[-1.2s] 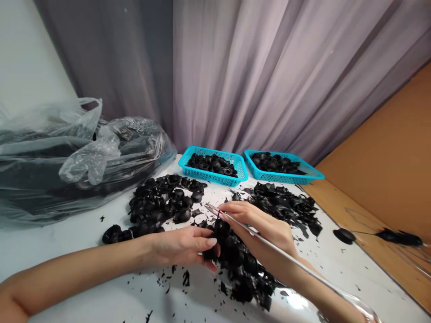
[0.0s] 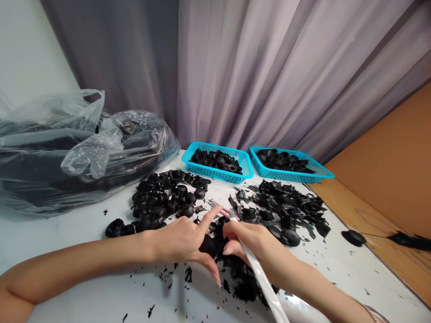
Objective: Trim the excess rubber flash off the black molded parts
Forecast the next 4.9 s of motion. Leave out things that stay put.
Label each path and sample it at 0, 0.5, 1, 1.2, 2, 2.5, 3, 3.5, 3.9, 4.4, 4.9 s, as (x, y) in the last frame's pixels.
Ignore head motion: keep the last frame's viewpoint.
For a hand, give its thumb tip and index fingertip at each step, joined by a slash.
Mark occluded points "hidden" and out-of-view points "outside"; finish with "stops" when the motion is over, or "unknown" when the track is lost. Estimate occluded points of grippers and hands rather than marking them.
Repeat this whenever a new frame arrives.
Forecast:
long silver trimming knife: (259, 272) (244, 273) (244, 272) (242, 277) (306, 240) (277, 217) (264, 232) (260, 231) (260, 229) (239, 249) (264, 226)
black molded rubber part: (214, 246) (207, 247) (209, 246) (206, 258) (187, 198) hidden hidden hidden hidden hidden hidden
left hand: (225, 280)/(219, 206) (221, 287)/(221, 209) (222, 289)/(210, 226) (217, 301)/(201, 262) (199, 204)/(190, 213) (213, 233)/(202, 232) (212, 230)/(197, 233) (211, 230)/(199, 233) (211, 231)/(199, 234) (212, 227)/(200, 231) (214, 235)/(199, 235)
right hand: (225, 240)/(226, 243) (215, 246)/(222, 263) (214, 251)/(224, 265) (209, 264)/(222, 276) (253, 220)/(278, 241) (239, 201)/(222, 203) (223, 227)/(224, 236) (219, 226)/(219, 236) (218, 223)/(219, 235) (217, 229)/(214, 240) (222, 213)/(219, 218)

